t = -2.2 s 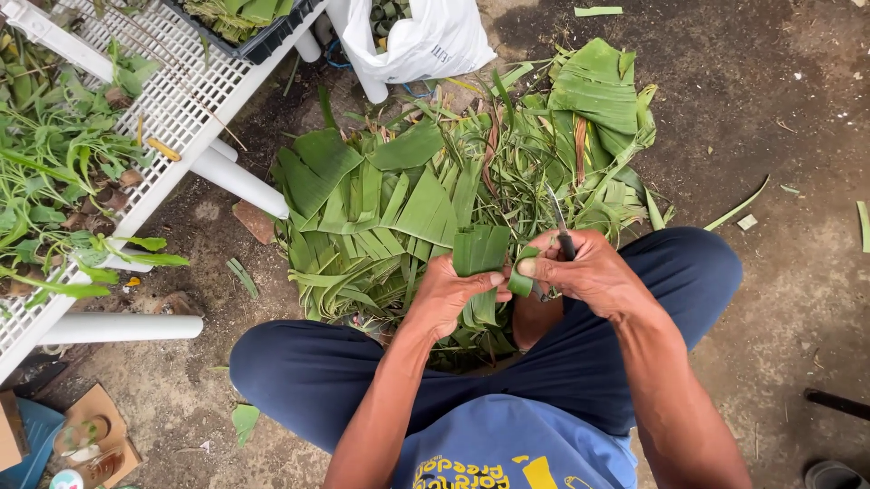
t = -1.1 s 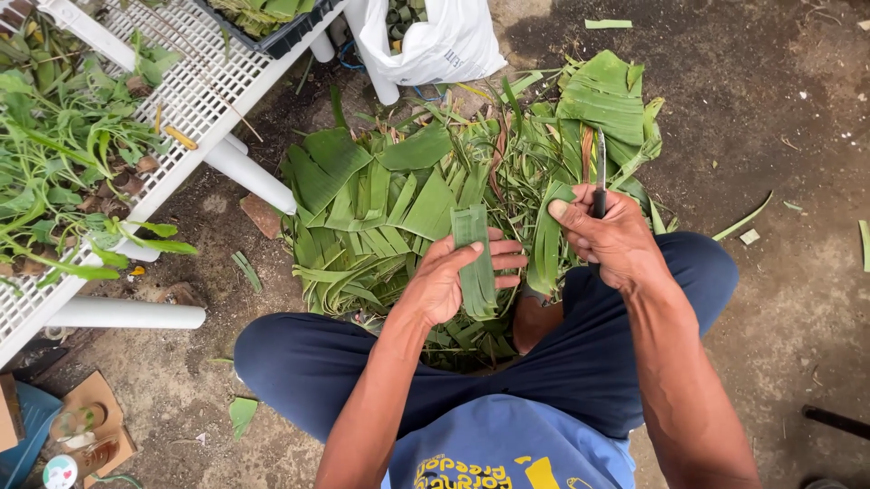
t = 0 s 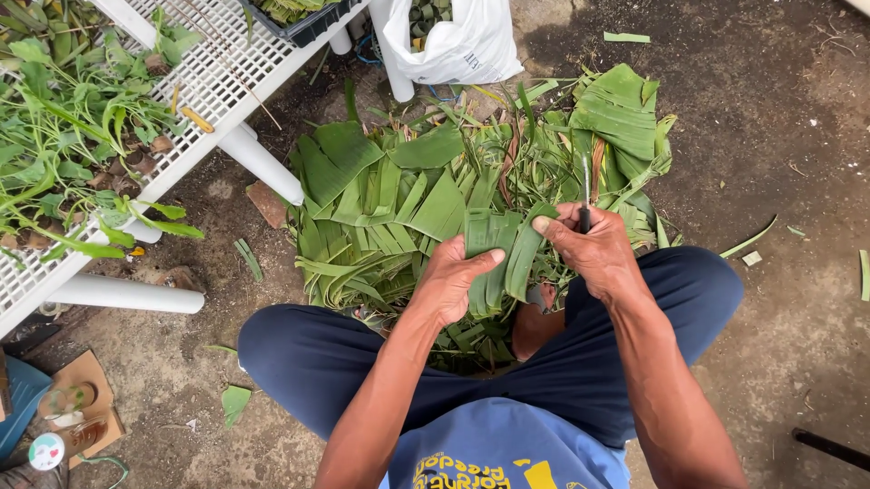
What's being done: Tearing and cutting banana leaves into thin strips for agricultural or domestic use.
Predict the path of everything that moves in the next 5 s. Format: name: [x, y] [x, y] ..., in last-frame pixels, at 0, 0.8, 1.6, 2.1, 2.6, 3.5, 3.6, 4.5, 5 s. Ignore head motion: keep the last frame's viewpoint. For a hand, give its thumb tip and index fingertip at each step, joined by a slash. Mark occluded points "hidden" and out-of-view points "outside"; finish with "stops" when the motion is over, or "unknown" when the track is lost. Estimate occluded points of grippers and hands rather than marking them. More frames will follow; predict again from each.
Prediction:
black-handled knife: [586, 206] [583, 207] [563, 221] [552, 226] [586, 215] [597, 221] [591, 222] [529, 238] [528, 243]
bunch of banana leaf strips: [498, 255] [488, 260] [496, 262] [493, 264] [494, 263] [473, 258] [472, 257] [486, 276] [477, 288]
left hand: [505, 259]/[499, 243] [493, 236]/[485, 222] [480, 246]/[480, 230] [483, 239]/[480, 233] [479, 231]/[488, 225] [462, 231]/[483, 211] [462, 228]/[487, 220] [467, 230]/[515, 262] [480, 240]/[497, 251]
right hand: [542, 221]/[551, 218] [538, 222]/[545, 216] [529, 239]/[533, 233] [516, 252]/[521, 243] [548, 235]/[552, 230] [557, 241]/[564, 240] [551, 245]/[558, 241] [495, 262]/[510, 240] [499, 274]/[500, 263]

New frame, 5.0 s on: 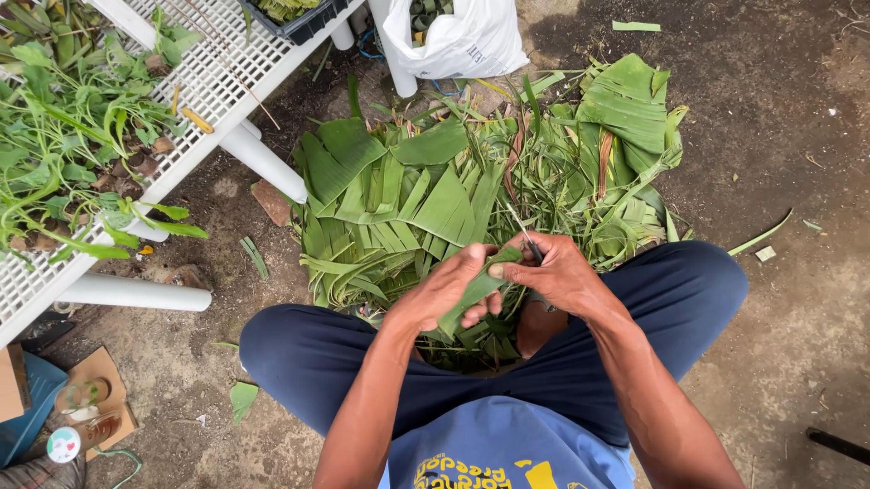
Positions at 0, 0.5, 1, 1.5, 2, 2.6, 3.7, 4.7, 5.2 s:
black-handled knife: [529, 242] [500, 237] [487, 258] [496, 266] [512, 280] [566, 215] [514, 261] [557, 230] [526, 227]
bunch of banana leaf strips: [478, 288] [429, 219] [354, 182] [447, 188] [431, 162] [391, 154] [437, 179] [413, 172] [415, 164]
left hand: [480, 240]/[499, 250] [477, 229]/[441, 196] [359, 165]/[386, 171] [435, 129]/[494, 135] [425, 115]/[481, 136] [439, 148]/[466, 147] [409, 109]/[440, 106] [416, 149]/[434, 140] [433, 156]/[451, 158]
right hand: [501, 273]/[501, 262] [467, 233]/[473, 246] [493, 262]/[482, 256] [505, 320]/[520, 274] [514, 284]/[510, 243] [508, 245]/[495, 200] [507, 273]/[510, 241] [489, 255]/[483, 226] [472, 240]/[464, 229]

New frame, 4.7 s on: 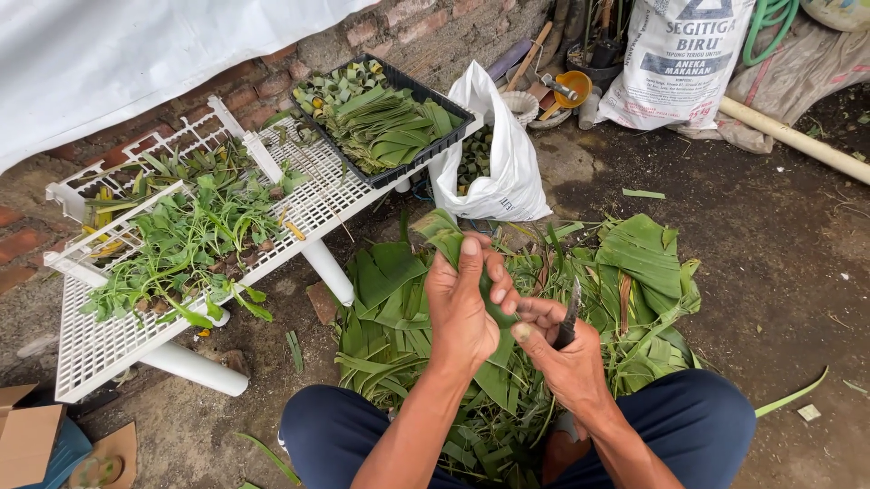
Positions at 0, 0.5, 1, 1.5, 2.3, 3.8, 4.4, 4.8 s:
black-handled knife: [570, 318] [546, 317] [535, 341] [563, 316] [572, 292] [576, 269] [573, 277] [533, 296]
bunch of banana leaf strips: [465, 262] [466, 260] [475, 281] [492, 269] [468, 278] [485, 292] [479, 292] [478, 293]
left hand: [471, 245]/[483, 241] [481, 253]/[492, 256] [483, 279]/[479, 254] [492, 283]/[488, 264] [495, 294]/[490, 259] [499, 310]/[515, 264] [473, 269]/[499, 248] [474, 271]/[501, 258]
right hand: [516, 333]/[512, 310] [503, 323]/[497, 316] [503, 331]/[504, 310] [521, 319]/[524, 305] [521, 291]/[523, 278] [530, 281]/[526, 270] [530, 285]/[531, 275] [496, 317]/[501, 304]

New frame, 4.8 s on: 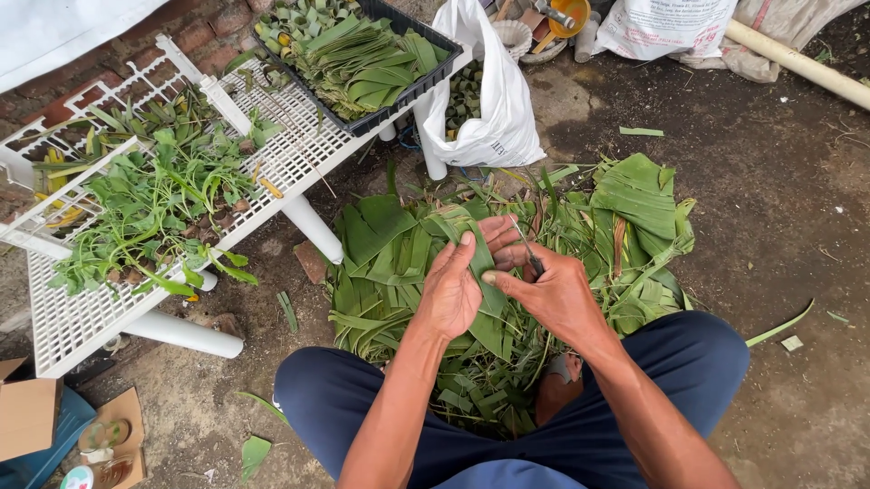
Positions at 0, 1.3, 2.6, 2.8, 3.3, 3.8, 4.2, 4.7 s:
black-handled knife: [531, 257] [559, 259] [537, 274] [546, 259] [565, 246] stops
bunch of banana leaf strips: [473, 255] [475, 254] [466, 239] [447, 224] [452, 192] [455, 141] [429, 55] [442, 61]
left hand: [468, 232]/[497, 216] [470, 230]/[497, 215] [482, 242]/[494, 230] [455, 220]/[468, 214] [451, 179]/[467, 176] [458, 147]/[471, 142] [425, 41]/[443, 50] [443, 57]/[447, 64]
right hand: [492, 280]/[498, 266] [511, 266]/[513, 256] [499, 286]/[501, 289] [517, 268]/[512, 263] [540, 248]/[530, 251] stops

